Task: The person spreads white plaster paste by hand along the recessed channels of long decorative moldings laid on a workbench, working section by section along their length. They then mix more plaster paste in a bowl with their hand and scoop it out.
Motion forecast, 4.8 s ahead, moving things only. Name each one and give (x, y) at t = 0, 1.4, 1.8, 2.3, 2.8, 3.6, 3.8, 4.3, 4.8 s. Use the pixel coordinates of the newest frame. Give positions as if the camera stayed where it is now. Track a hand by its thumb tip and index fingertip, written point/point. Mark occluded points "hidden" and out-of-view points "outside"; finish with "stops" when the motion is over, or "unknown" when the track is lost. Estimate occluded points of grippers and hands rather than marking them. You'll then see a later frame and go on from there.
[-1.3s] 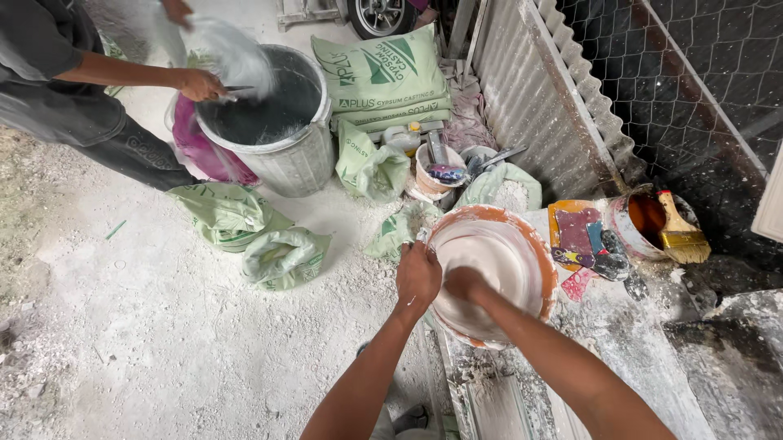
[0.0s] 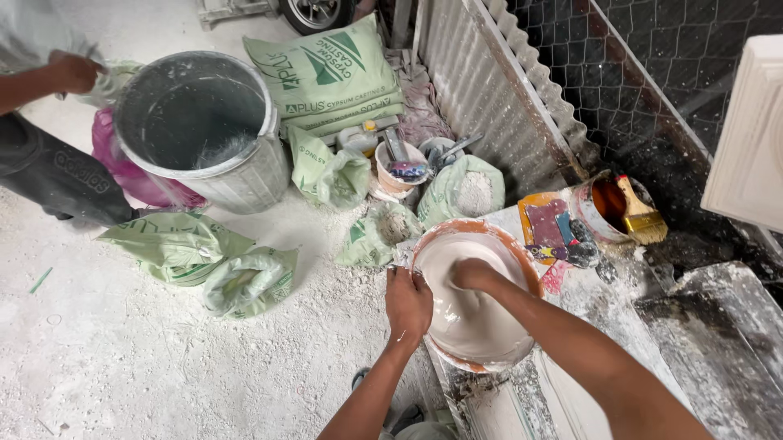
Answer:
orange plaster mixing bucket: (475, 295) (478, 299) (481, 301) (484, 304) (482, 301) (461, 292) (453, 281) (563, 284) (599, 307)
left hand: (416, 276)/(413, 278) (421, 283)/(420, 278) (425, 285)/(424, 279) (427, 288)/(425, 278) (426, 287)/(423, 282) (408, 272)/(396, 274) (405, 259)/(389, 261) (520, 249)/(510, 248) (582, 278)/(580, 273)
right hand: (442, 284)/(451, 284) (449, 297)/(456, 299) (465, 293)/(475, 292) (471, 308)/(478, 303) (467, 313)/(468, 320) (537, 304)/(540, 298) (516, 302)/(519, 302) (621, 335)/(609, 334) (624, 354)/(612, 358)

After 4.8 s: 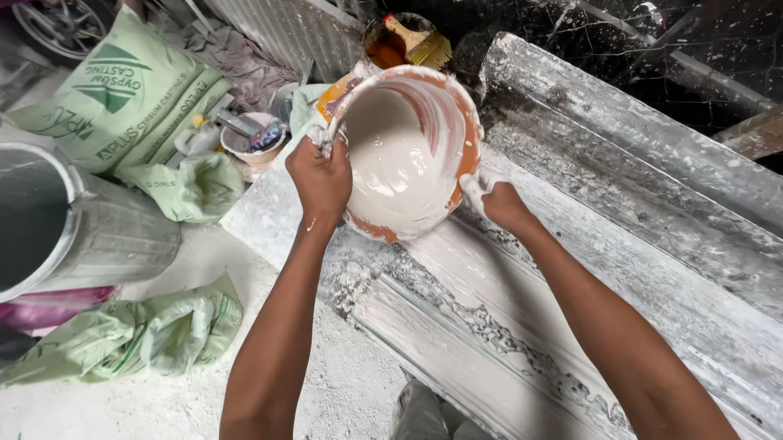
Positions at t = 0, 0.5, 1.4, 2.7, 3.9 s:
orange plaster mixing bucket: (399, 153) (395, 161) (420, 167) outside outside
left hand: (338, 137)/(335, 133) (346, 149)/(345, 146) (378, 170)/(377, 160) outside outside
right hand: (462, 178)/(464, 187) (449, 186)/(457, 200) (466, 195)/(469, 208) outside outside

